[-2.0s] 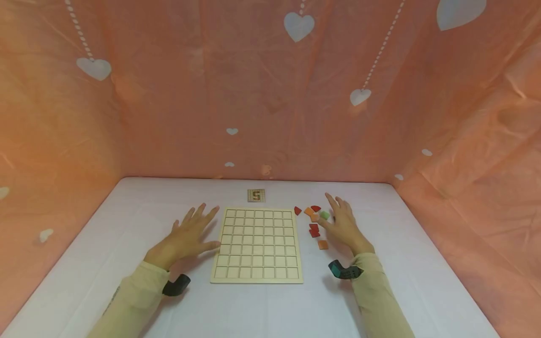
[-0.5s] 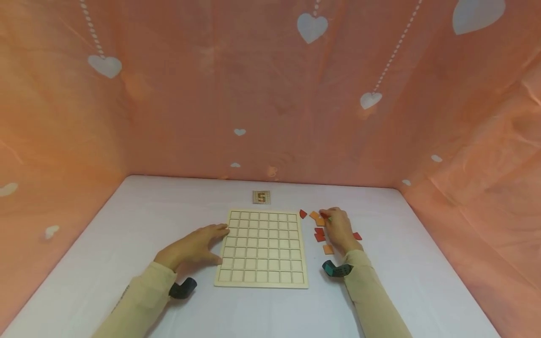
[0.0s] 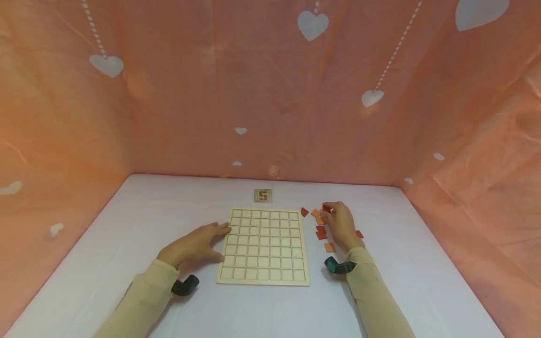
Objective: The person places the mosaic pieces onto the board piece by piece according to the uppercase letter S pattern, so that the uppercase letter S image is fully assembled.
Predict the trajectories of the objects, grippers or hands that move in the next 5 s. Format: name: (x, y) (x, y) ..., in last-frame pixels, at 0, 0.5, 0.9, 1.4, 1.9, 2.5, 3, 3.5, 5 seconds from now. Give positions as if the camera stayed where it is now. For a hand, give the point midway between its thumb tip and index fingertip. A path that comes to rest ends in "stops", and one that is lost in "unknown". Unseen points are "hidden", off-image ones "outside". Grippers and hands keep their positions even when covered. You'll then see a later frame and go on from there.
red quarter-circle mosaic piece: (327, 208) (315, 205) (303, 210) (287, 215) (278, 219) (275, 222) stops
right hand: (320, 209) (307, 207) (296, 210) (280, 217) (271, 220) (270, 222) (269, 222) (268, 224) (312, 208)

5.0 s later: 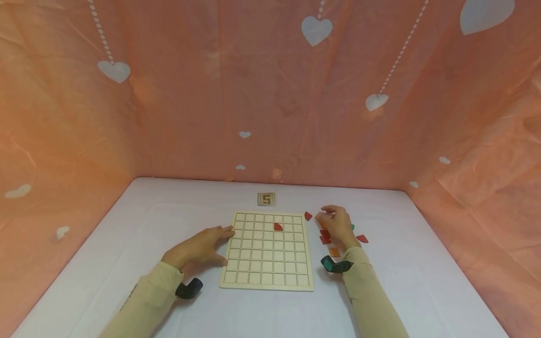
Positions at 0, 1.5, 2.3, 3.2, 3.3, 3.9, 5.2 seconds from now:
orange square mosaic piece: (320, 217) (296, 215) (274, 225) (268, 226) stops
right hand: (316, 212) (291, 214) (268, 224) (263, 226) (263, 226) (262, 227) (288, 210)

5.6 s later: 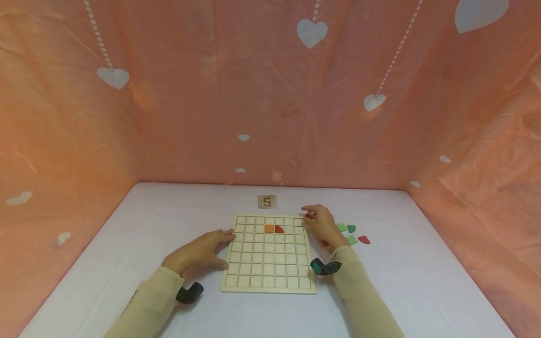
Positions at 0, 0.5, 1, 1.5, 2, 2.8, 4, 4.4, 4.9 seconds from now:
red quarter-circle mosaic piece: (309, 217) (309, 218) (311, 219) (310, 218) (300, 218) (279, 220) (259, 226) stops
right hand: (299, 214) (304, 218) (305, 220) (306, 218) (296, 216) (274, 219) (254, 225) stops

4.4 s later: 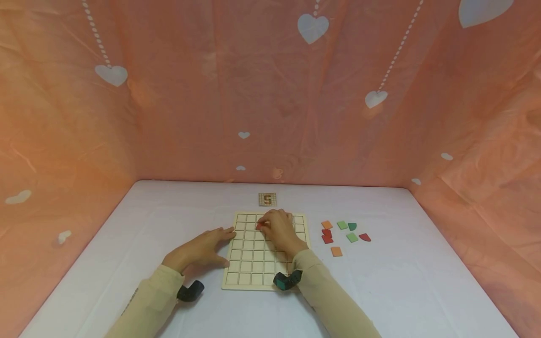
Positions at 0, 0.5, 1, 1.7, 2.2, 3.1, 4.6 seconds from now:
right hand: (254, 227) (255, 226) (256, 225) (263, 222) (283, 223) (325, 215) (339, 226)

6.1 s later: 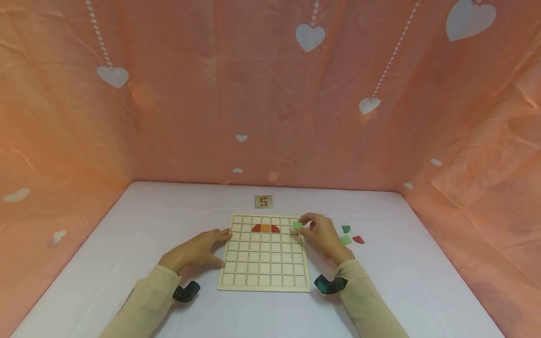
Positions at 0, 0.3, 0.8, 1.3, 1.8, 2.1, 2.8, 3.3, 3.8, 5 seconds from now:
light green square mosaic piece: (298, 225) (288, 227) (266, 231) (258, 235) stops
right hand: (294, 227) (284, 228) (263, 232) (254, 236) (252, 237) (251, 238) (250, 240) (249, 240) (253, 236) (289, 232)

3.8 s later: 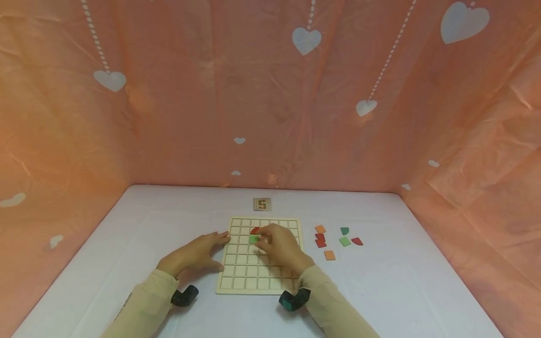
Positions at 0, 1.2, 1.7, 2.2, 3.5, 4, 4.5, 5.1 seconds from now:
right hand: (252, 239) (287, 234) (304, 228) (315, 231) (320, 237) (320, 237) (317, 239) (311, 235)

